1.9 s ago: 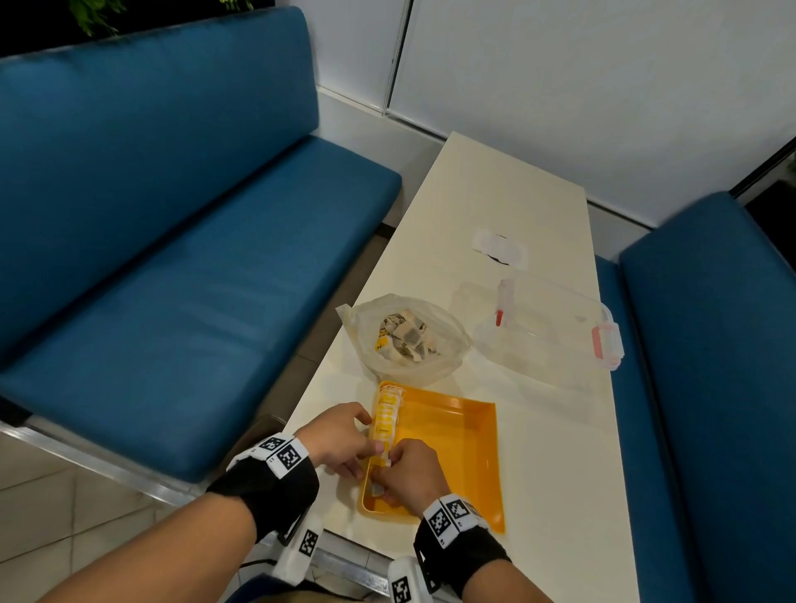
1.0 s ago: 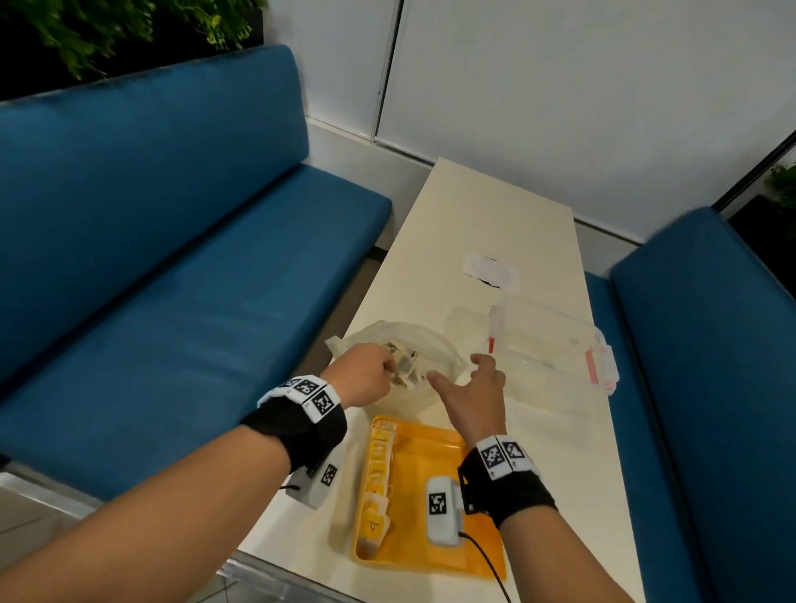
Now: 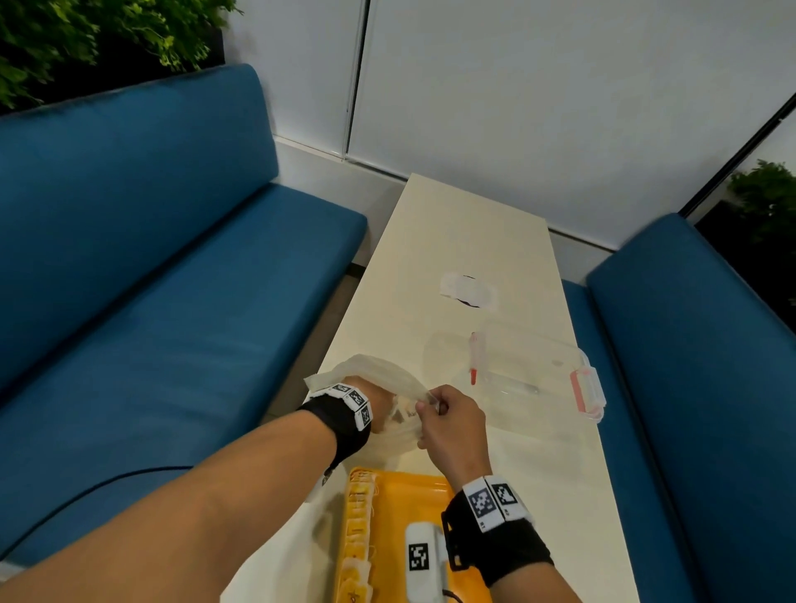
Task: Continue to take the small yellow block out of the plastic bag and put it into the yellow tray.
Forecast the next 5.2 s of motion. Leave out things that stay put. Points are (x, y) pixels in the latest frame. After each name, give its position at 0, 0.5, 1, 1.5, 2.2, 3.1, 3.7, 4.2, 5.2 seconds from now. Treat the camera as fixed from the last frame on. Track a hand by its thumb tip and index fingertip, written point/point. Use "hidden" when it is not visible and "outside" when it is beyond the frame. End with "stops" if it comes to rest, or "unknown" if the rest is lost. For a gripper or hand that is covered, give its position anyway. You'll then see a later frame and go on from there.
clear plastic bag: (383, 400) (382, 406) (382, 404) (391, 408) hidden (364, 438) stops
bunch of yellow-tagged tea bags: hidden hidden hidden hidden (375, 413) (371, 460) (356, 466) (333, 471) (299, 486)
yellow-tagged tea bag: hidden hidden hidden hidden hidden hidden (379, 447) (394, 444) (409, 499)
left hand: (386, 428)/(384, 416) (380, 415)/(377, 409) (388, 396)/(379, 397) (385, 400)/(409, 393) (376, 399)/(388, 380) (366, 440)/(379, 423) (367, 450)/(372, 427) (347, 457)/(354, 430) (309, 469)/(315, 446)
right hand: (424, 402)/(422, 402) (426, 404)/(423, 407) (431, 402)/(428, 406) (438, 403)/(436, 404) (408, 416)/(410, 384) (405, 442)/(415, 411) (388, 432)/(380, 424) (410, 423)/(404, 420) (430, 481)/(416, 480)

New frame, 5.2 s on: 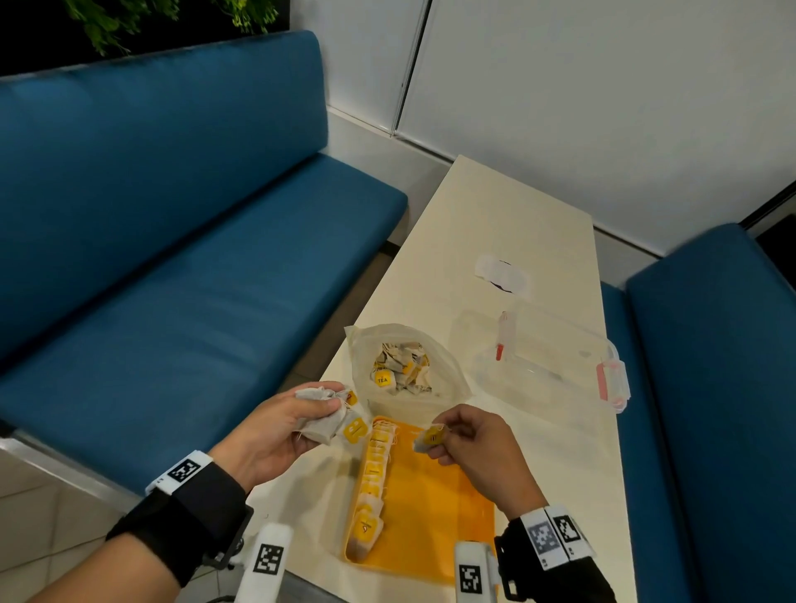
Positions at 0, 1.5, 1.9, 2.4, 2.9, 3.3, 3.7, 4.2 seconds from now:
bunch of yellow-tagged tea bags: (330, 416) (332, 471) (336, 474) (339, 474) (340, 475) (336, 468) (350, 439) (355, 430)
yellow-tagged tea bag: (429, 439) (363, 538) (362, 536) (363, 538) (361, 537) stops
left hand: (340, 402)/(347, 386) (344, 462)/(347, 445) (357, 470)/(354, 453) (367, 482)/(354, 463) (367, 481)/(354, 463) (364, 473)/(355, 452) (372, 441)/(380, 416) (373, 430)/(388, 405)
right hand: (448, 434)/(435, 430) (354, 556)/(375, 527) (362, 550)/(376, 524) (365, 552)/(369, 539) (358, 552)/(369, 539) (353, 547)/(378, 521) (362, 472)/(371, 423) (387, 452)/(380, 443)

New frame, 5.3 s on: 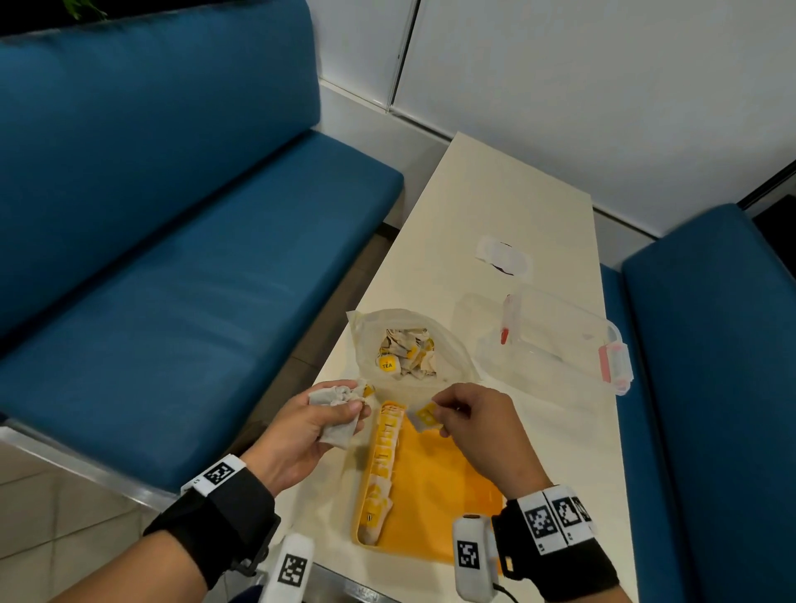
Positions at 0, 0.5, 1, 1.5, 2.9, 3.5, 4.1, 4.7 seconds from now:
bunch of yellow-tagged tea bags: (338, 413) (322, 407) (336, 436) (357, 435) (350, 430) (362, 419) (362, 413) (365, 425)
yellow-tagged tea bag: (424, 416) (421, 429) (415, 429) stops
left hand: (359, 407)/(359, 385) (344, 402)/(343, 378) (365, 434)/(352, 415) (389, 457)/(372, 429) (373, 435)/(382, 408) (381, 435)/(401, 389) (383, 423)/(402, 383) (395, 434)/(411, 400)
right hand: (440, 407)/(433, 404) (434, 425)/(426, 426) (432, 420)/(424, 419) (422, 423)/(421, 424) (410, 432)/(410, 409) (379, 449)/(373, 413) (425, 421)/(411, 399) (406, 402)/(407, 397)

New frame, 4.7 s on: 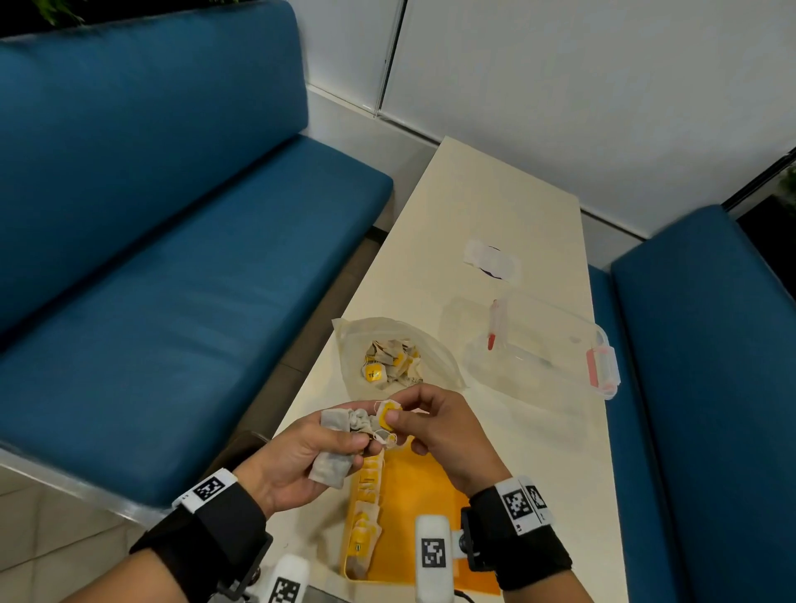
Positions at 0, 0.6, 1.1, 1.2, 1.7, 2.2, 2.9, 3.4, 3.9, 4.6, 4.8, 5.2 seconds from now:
bunch of yellow-tagged tea bags: (345, 439) (338, 441) (304, 439) (311, 449) (339, 472) (340, 471) (342, 444) (344, 435) (326, 428) (272, 377) (291, 403) (343, 428)
yellow-tagged tea bag: (388, 416) (390, 408) (418, 446) (415, 457) (399, 457) (397, 451) hidden hidden (393, 453) stops
yellow-tagged tea bag: hidden hidden hidden hidden hidden hidden (371, 433) (381, 422) (381, 402) (397, 436) (413, 430) (384, 425)
left hand: (374, 448)/(393, 411) (366, 447)/(382, 413) (337, 444)/(347, 410) (338, 455)/(351, 424) (359, 489)/(374, 456) (362, 486)/(374, 453) (365, 443)/(377, 412) (370, 430)/(378, 398) (356, 417)/(366, 378) (300, 362)/(309, 328) (331, 392)/(337, 368) (391, 440)/(387, 429)
right hand: (388, 413)/(389, 408) (404, 406)/(400, 401) (430, 437)/(434, 439) (425, 451)/(429, 451) (403, 459)/(405, 453) (401, 446)/(405, 448) (382, 466)/(388, 443) (385, 431)/(386, 425) (400, 393)/(398, 393) (402, 429)/(400, 432) (414, 417)/(414, 425) (395, 407)/(395, 411)

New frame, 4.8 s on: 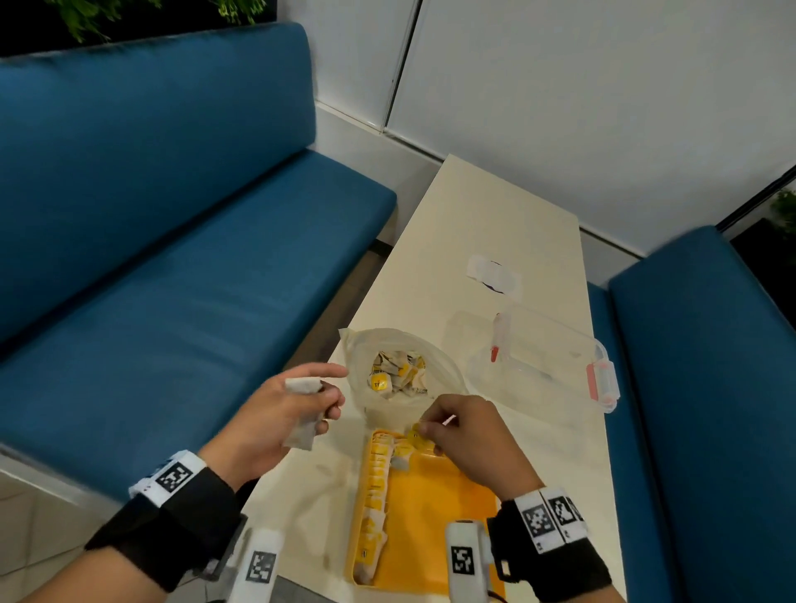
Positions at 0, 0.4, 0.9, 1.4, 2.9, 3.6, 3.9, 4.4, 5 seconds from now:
bunch of yellow-tagged tea bags: (305, 408) (354, 434) (354, 427) (346, 444) (340, 447) (357, 442) (345, 444) (365, 454) (365, 450)
yellow-tagged tea bag: (422, 438) (395, 431) (397, 421) (415, 471) (400, 471) stops
left hand: (343, 398)/(349, 375) (401, 446)/(397, 435) (397, 436)/(391, 428) (373, 449)/(368, 433) (380, 407)/(389, 407) (393, 394)/(412, 396) (369, 394)/(392, 394) (380, 432)/(396, 426) (386, 430)/(387, 428)
right hand: (422, 425)/(422, 433) (405, 414)/(404, 418) (407, 417)/(408, 419) (422, 468)/(426, 468) (414, 459)/(408, 428) (371, 457)/(369, 467) (434, 421)/(428, 417) (469, 371)/(454, 361) (459, 378)/(455, 370)

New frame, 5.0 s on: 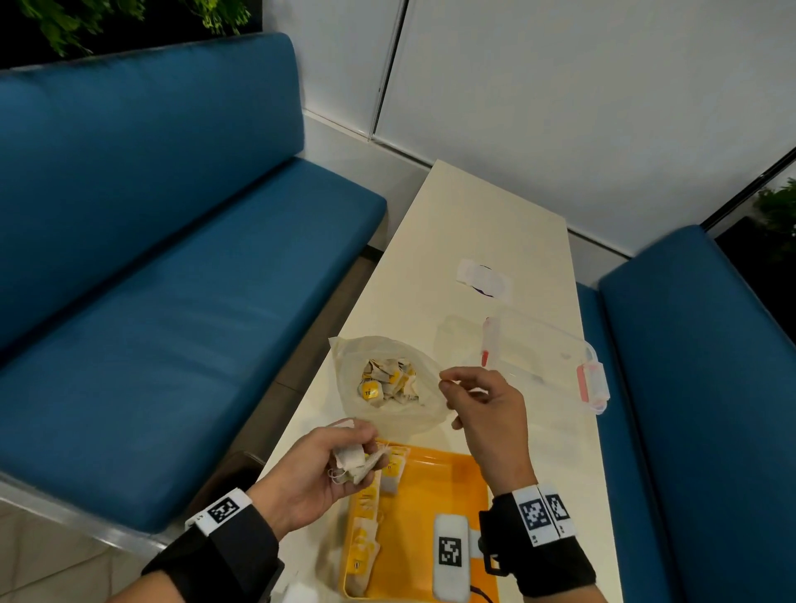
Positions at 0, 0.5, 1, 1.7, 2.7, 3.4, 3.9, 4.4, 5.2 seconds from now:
bunch of yellow-tagged tea bags: (354, 461) (354, 430) (354, 427) (336, 420) (363, 437) (346, 463) (346, 465) (329, 452) (345, 454)
yellow-tagged tea bag: hidden (391, 447) (395, 446) (427, 465) (410, 463) (390, 498) (388, 490) (386, 498) (386, 498)
left hand: (376, 440)/(376, 437) (388, 442)/(382, 426) (390, 439)/(386, 421) (369, 427)/(373, 416) (396, 444)/(397, 434) (367, 475)/(363, 441) (370, 476)/(369, 441) (342, 421)/(359, 431) (361, 409)/(371, 447)
right hand: (447, 385)/(443, 377) (410, 438)/(409, 419) (405, 441)/(405, 431) (432, 450)/(439, 450) (421, 455)/(421, 457) (390, 483)/(396, 484) (391, 477)/(399, 475) (388, 466)/(397, 451) (386, 431)/(382, 428)

